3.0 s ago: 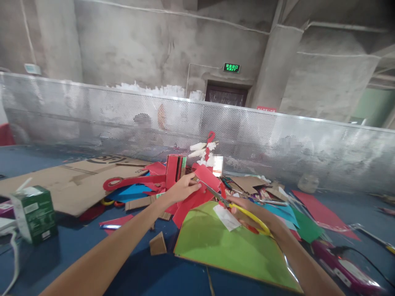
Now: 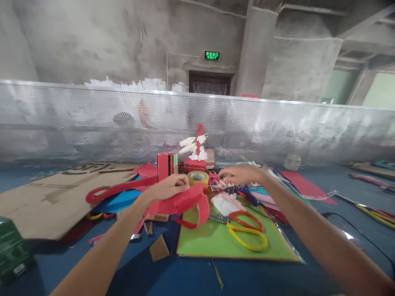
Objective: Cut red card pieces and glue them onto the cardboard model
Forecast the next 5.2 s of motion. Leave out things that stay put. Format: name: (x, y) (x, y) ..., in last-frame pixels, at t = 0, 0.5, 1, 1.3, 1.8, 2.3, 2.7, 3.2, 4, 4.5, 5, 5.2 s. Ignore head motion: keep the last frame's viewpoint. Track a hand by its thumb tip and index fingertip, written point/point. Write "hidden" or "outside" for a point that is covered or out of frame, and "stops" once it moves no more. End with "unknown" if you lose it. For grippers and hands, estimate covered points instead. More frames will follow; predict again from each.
red card sheet with curled tail: (190, 200) (189, 202) (187, 203) (187, 204) (195, 164) (217, 165) (230, 165) (215, 158) (204, 165) (197, 158) (196, 162) (198, 165)
red card strip: (167, 206) (174, 207) (163, 206) (159, 207) (149, 201) (177, 205) (179, 206) (181, 201) (176, 173) (185, 177) stops
left hand: (191, 187)/(186, 190) (189, 196)/(184, 199) (182, 193)/(179, 195) (177, 193)/(175, 194) (168, 175)/(167, 177) (190, 183)/(187, 182) (189, 203)/(191, 192) (188, 194)/(189, 188) (179, 168)/(175, 171) (184, 167)/(179, 175) (182, 165)/(176, 176) (183, 167)/(175, 176)
right hand: (225, 180)/(218, 178) (211, 165)/(210, 157) (211, 160)/(211, 157) (202, 203)/(186, 196) (208, 159)/(201, 157) unknown

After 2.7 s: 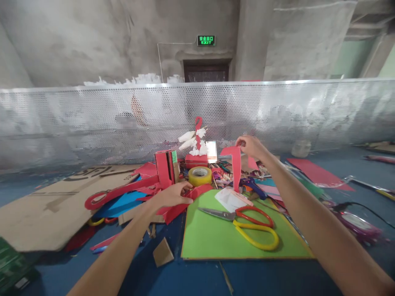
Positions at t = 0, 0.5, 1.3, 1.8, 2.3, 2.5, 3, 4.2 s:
red card sheet with curled tail: (233, 158) (216, 152) (205, 160) (196, 154) (195, 158) (197, 162) (200, 181) (210, 179)
red card strip: (182, 205) (184, 200) (175, 172) (185, 176) (182, 172) (183, 174) (181, 177) (200, 177)
left hand: (192, 201)/(194, 189) (191, 192)/(191, 186) (177, 166)/(174, 170) (182, 165)/(179, 174) (180, 163)/(175, 175) (182, 165)/(174, 176) (182, 168)/(172, 176) (177, 170)/(173, 177)
right hand: (241, 147)/(236, 147) (225, 144)/(223, 143) (209, 153)/(205, 145) (202, 148)/(205, 135) (201, 150)/(207, 136) (199, 153)/(203, 139) (198, 171)/(189, 147) (197, 163)/(200, 159)

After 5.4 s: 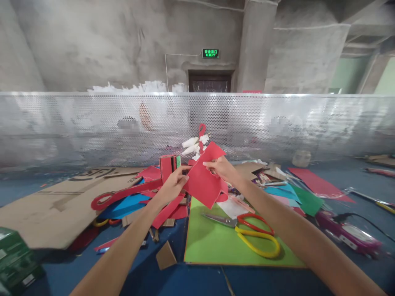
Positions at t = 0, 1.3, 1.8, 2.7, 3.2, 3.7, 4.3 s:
red card sheet with curled tail: (206, 178) (188, 179) (192, 196) (195, 195) (196, 195) (196, 195) (193, 197)
red card strip: (201, 162) (193, 157) (194, 179) stops
left hand: (192, 177)/(193, 169) (178, 170)/(181, 163) (186, 182)/(190, 178) (188, 179)/(192, 175) stops
right hand: (201, 164)/(208, 165) (224, 145)/(214, 142) (210, 174)/(203, 171) (214, 173)/(208, 172) stops

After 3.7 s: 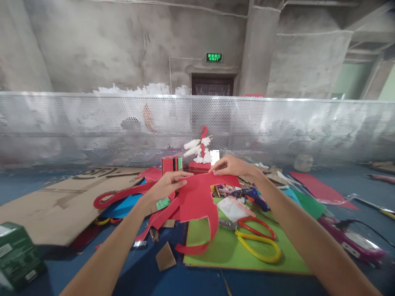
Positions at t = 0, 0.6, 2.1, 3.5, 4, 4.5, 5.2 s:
scissors with red and yellow handles: (240, 229) (240, 229) (240, 229) (240, 229) (240, 229) (247, 227) (261, 225)
red card sheet with curled tail: (197, 197) (194, 198) (203, 216) (203, 221) stops
red card strip: (198, 179) (197, 179) (208, 201) (213, 205) (215, 206) (216, 208) (220, 206)
left hand: (189, 182)/(194, 176) (187, 182)/(192, 175) (195, 202)/(193, 201) (195, 205)/(210, 207) unknown
right hand: (215, 175)/(209, 174) (215, 174)/(209, 173) (222, 198)/(217, 199) (221, 203)/(218, 208) unknown

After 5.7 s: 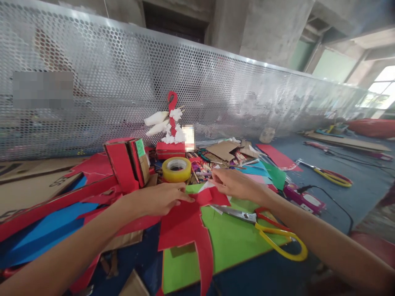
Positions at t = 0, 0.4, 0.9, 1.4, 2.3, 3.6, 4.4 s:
pink pencil: hidden hidden hidden hidden (229, 187) (211, 195) (215, 193)
right hand: (217, 184)/(218, 184) (213, 202)/(205, 197) (208, 242)/(190, 248) (210, 240)/(200, 252) (221, 182)/(210, 189) (214, 187)/(209, 194) (216, 184)/(207, 191)

